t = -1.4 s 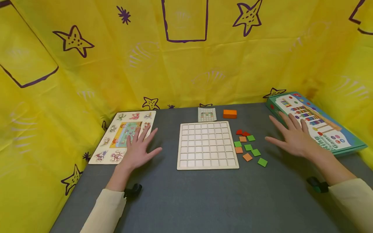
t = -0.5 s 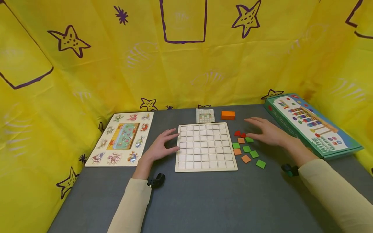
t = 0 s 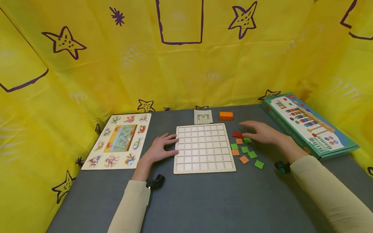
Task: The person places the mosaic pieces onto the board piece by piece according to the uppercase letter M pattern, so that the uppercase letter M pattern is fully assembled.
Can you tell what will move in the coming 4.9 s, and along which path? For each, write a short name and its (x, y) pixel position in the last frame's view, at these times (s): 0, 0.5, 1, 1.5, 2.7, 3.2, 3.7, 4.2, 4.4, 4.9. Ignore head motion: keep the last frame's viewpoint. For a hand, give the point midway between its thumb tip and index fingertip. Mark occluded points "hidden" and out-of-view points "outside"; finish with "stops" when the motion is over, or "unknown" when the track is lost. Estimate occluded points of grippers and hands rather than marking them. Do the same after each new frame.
red quarter-circle mosaic piece: (235, 134) (235, 134) (235, 134) (235, 134) (235, 135) (234, 135) (225, 133) (207, 133) (202, 134) (195, 135)
right hand: (240, 130) (236, 139) (237, 143) (237, 143) (234, 136) (233, 134) (224, 133) (206, 132) (201, 133) (193, 135)

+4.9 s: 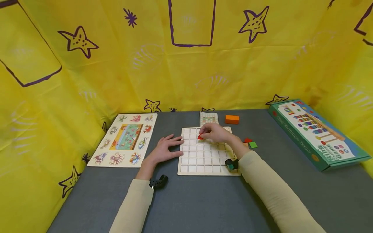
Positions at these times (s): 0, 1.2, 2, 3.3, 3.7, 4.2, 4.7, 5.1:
red quarter-circle mosaic piece: (200, 137) (193, 141) stops
right hand: (199, 136) (190, 140) (194, 139) (236, 132) (242, 136) (248, 143) stops

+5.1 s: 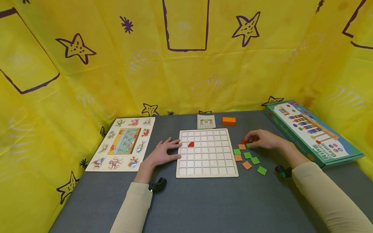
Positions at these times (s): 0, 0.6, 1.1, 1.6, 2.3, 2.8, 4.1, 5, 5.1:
green square mosaic piece: (249, 146) (250, 146) (251, 146) (247, 141) (220, 138) (204, 139) (197, 143) stops
right hand: (246, 145) (247, 147) (248, 148) (243, 140) (216, 136) (200, 137) (204, 137) (238, 138) (239, 141)

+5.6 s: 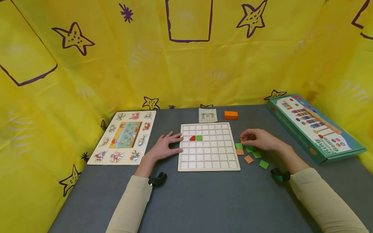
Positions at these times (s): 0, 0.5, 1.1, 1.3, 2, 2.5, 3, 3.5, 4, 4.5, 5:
orange square mosaic piece: (244, 141) (244, 141) hidden hidden hidden hidden hidden hidden (244, 140) (240, 137) (226, 138)
green square mosaic piece: (238, 146) (238, 146) (238, 146) (238, 146) (239, 146) (236, 140) (231, 139) (239, 144) stops
right hand: (241, 142) (241, 141) (239, 144) (238, 146) (237, 146) (234, 140) (229, 138) (238, 143) (241, 143) (238, 137) (222, 135)

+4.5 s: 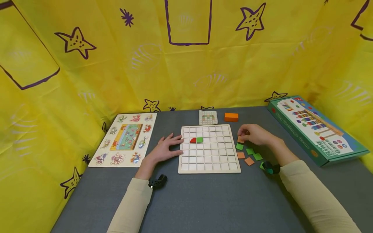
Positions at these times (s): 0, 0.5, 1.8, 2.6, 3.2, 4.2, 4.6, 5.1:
orange square mosaic piece: (241, 139) (226, 139) (207, 140) stops
green square mosaic piece: (240, 146) (240, 146) (240, 146) (240, 146) (240, 146) (239, 146) (236, 143) (227, 139)
right hand: (238, 139) (223, 137) (202, 138) (221, 137) (234, 143) (237, 146) (233, 141) (223, 138)

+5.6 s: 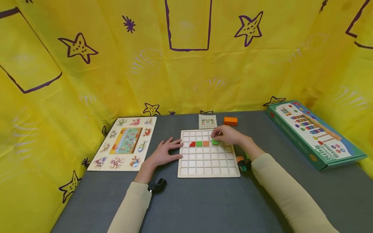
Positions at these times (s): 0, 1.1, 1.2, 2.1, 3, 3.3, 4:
right hand: (211, 140) (210, 142) (210, 142) (225, 140) (243, 141) (245, 141) (240, 143)

